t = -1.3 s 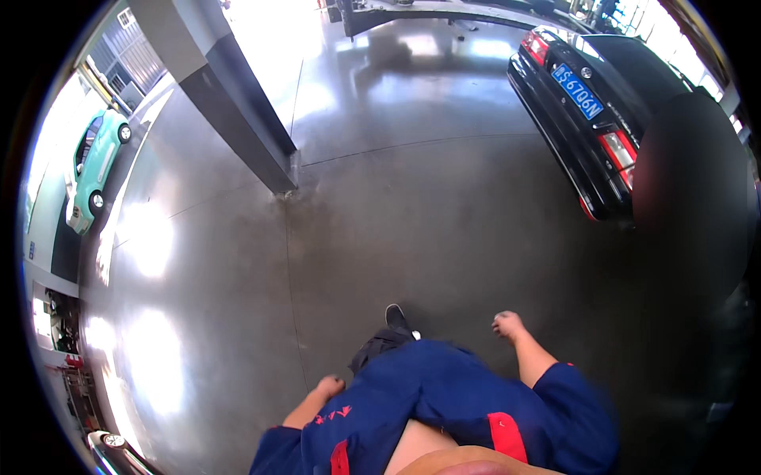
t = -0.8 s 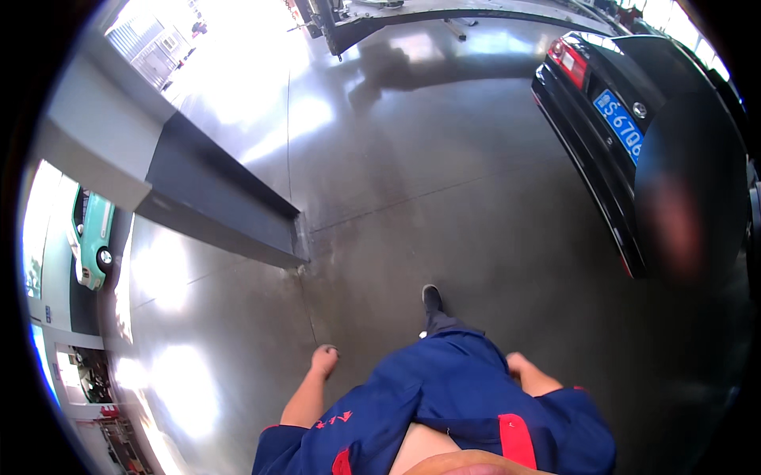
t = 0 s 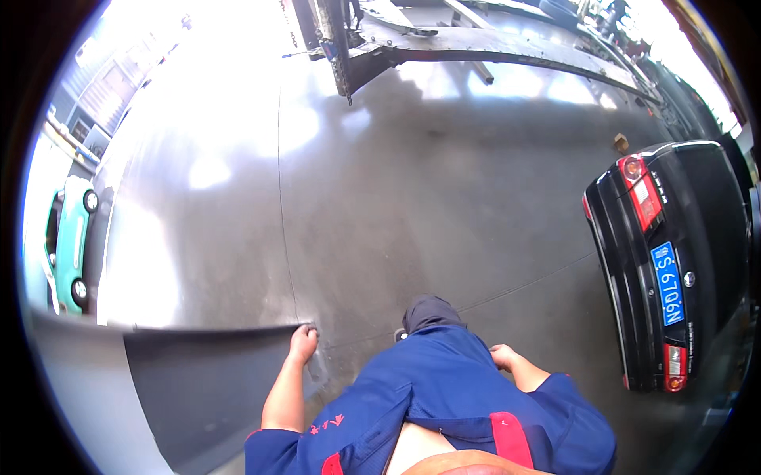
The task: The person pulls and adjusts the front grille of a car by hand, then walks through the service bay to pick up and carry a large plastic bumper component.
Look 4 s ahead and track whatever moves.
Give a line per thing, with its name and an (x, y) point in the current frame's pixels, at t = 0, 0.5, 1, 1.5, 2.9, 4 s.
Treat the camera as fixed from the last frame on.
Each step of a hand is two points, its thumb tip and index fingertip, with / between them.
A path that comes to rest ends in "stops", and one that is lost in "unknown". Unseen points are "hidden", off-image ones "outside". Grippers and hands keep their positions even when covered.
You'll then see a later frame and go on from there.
left hand: (315, 333)/(317, 330) (288, 279)/(290, 285) (244, 151)/(248, 154) (322, 129)/(324, 134) (495, 64)/(491, 67) (586, 73)/(583, 75)
right hand: (484, 354)/(485, 356) (396, 167)/(399, 171) (390, 188)/(393, 194) (436, 174)/(435, 178) (582, 95)/(580, 96) (636, 106)/(634, 107)

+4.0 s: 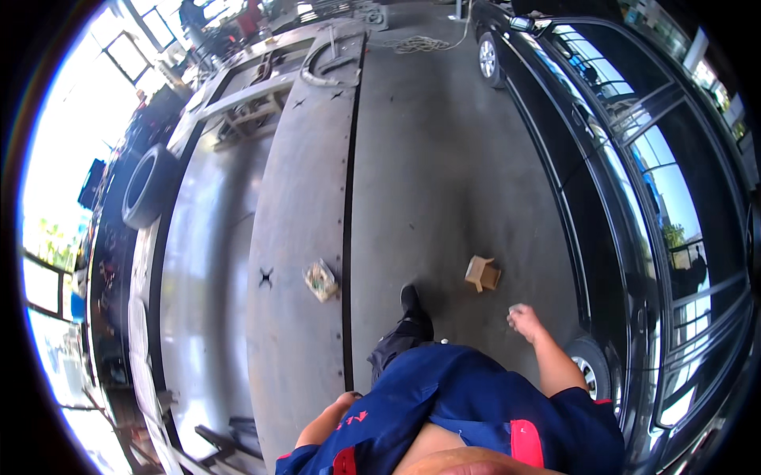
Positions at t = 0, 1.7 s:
left hand: (366, 396)/(365, 396) (365, 41)/(366, 45)
right hand: (510, 312)/(506, 311) (450, 42)/(450, 44)

